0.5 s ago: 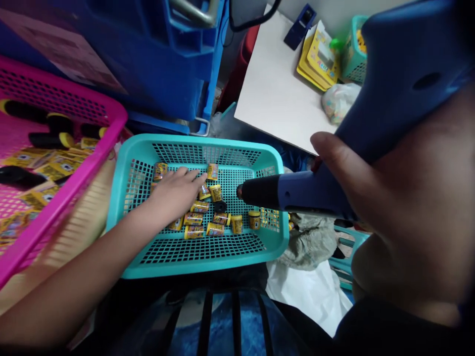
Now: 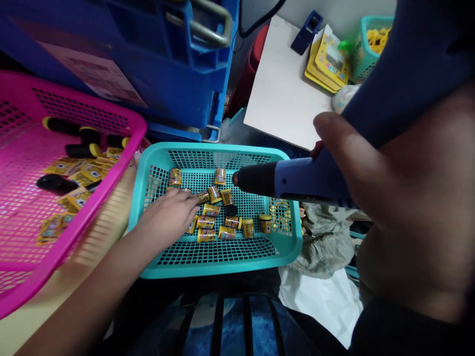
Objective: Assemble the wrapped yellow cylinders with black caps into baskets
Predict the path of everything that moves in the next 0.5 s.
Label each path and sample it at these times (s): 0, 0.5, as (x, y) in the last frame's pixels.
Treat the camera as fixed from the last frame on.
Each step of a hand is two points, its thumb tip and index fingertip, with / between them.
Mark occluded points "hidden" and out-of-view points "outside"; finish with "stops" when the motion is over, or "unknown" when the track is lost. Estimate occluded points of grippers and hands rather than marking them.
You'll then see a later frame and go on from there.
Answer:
blue heat gun: (370, 142) (362, 133)
left hand: (197, 205)/(199, 200) (189, 203)/(198, 187)

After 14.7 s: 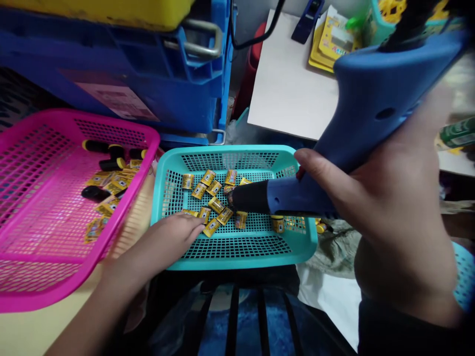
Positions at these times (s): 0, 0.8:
left hand: (203, 225)/(205, 229) (220, 228)/(223, 227)
right hand: (299, 156)/(374, 79) (306, 152)/(390, 73)

